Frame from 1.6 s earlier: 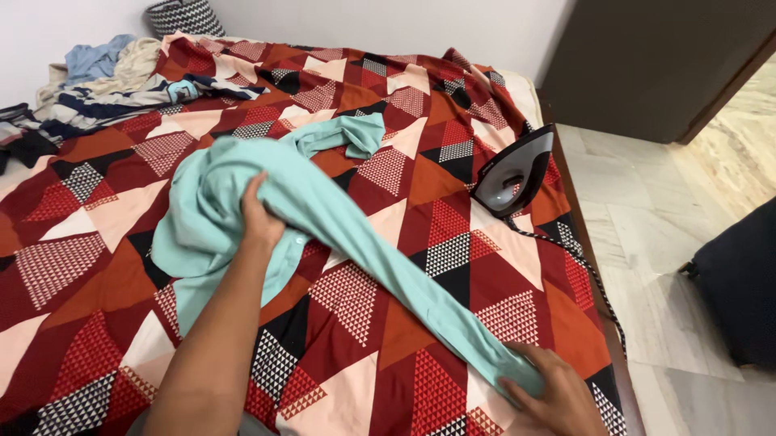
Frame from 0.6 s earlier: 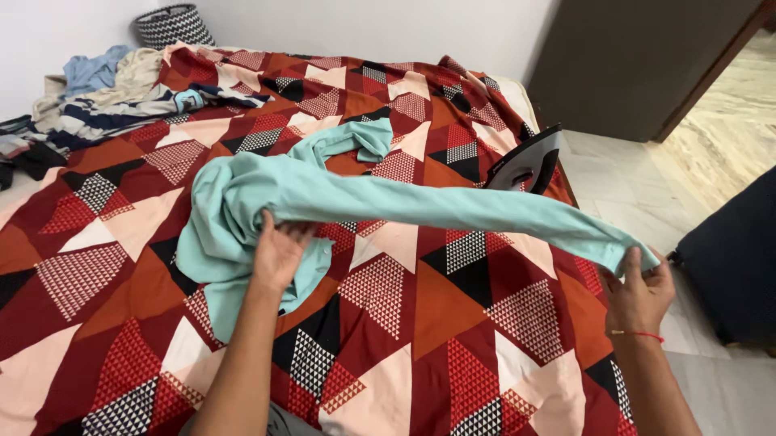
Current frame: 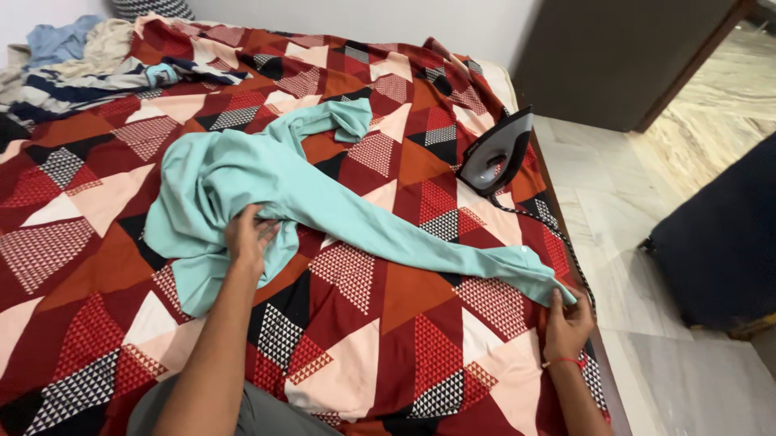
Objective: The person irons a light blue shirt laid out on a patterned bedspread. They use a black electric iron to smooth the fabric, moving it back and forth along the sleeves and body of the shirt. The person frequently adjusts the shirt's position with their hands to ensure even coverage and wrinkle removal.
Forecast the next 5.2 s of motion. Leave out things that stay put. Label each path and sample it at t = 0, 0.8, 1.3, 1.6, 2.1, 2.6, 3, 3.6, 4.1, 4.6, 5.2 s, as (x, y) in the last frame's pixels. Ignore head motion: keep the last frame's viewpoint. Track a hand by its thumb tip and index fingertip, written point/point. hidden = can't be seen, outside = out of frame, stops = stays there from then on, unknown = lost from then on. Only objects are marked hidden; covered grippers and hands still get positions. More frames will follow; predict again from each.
light blue long-sleeved shirt: (269, 188) (262, 203) (271, 201) (272, 197) (277, 198) (277, 202) (279, 212) (273, 208) (278, 212) (280, 229) (270, 219)
left hand: (257, 207)/(259, 208) (272, 223)/(253, 214) (252, 216)/(248, 215) (249, 215)/(254, 213) (257, 212)/(261, 221) (264, 226)/(263, 223) (279, 241)/(289, 235) (262, 229)/(244, 228) (274, 261)/(249, 286) (302, 202)/(289, 199) (282, 192)/(272, 191)
right hand: (557, 292)/(561, 288) (549, 304)/(551, 302) (555, 295)/(562, 288) (582, 258)/(590, 255) (558, 283)/(571, 283) (572, 313)/(590, 297) (571, 342)/(578, 319) (561, 336)/(581, 311) (567, 338)/(572, 317) (572, 300)/(576, 315) (580, 302)/(593, 302)

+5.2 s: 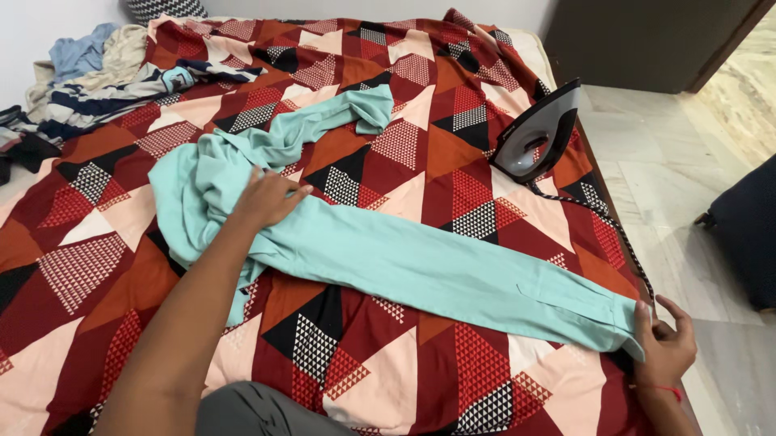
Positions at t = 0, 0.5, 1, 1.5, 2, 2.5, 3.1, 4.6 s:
light blue long-sleeved shirt: (297, 224) (303, 214) (311, 215) (304, 215) (297, 221) (300, 222) (297, 227) (313, 238)
left hand: (307, 194)/(297, 194) (316, 179)/(318, 163) (318, 180)/(318, 173) (310, 259)/(302, 253) (304, 270)/(304, 253) (308, 263)/(296, 251) (305, 262)/(296, 267) (295, 279)/(273, 279)
right hand: (640, 303)/(655, 302) (644, 317)/(663, 309) (645, 317)/(669, 303) (666, 312)/(648, 309) (618, 326)/(632, 322) (615, 330)/(636, 330) (615, 331)/(636, 331) (612, 338)/(631, 348)

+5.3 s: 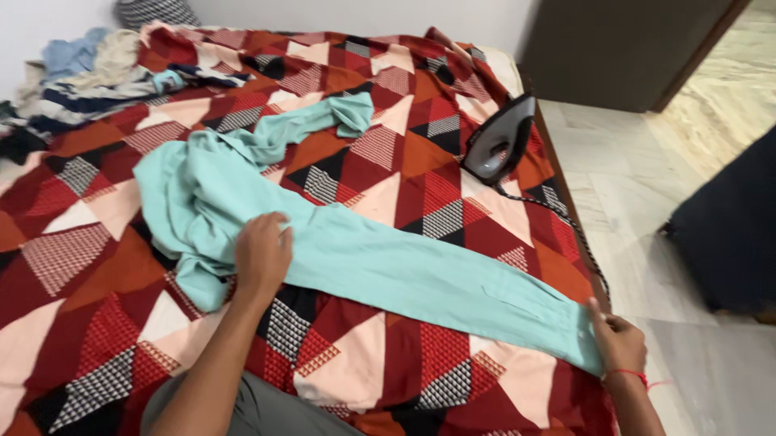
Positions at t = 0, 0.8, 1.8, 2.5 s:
light blue long-sleeved shirt: (281, 212) (281, 217) (298, 213) (286, 213)
left hand: (289, 230)/(284, 220) (306, 183)/(294, 178) (448, 272)/(448, 238) (397, 247)/(384, 215)
right hand: (591, 304)/(601, 321) (594, 297)/(600, 310) (532, 295)/(548, 267) (516, 307)/(551, 277)

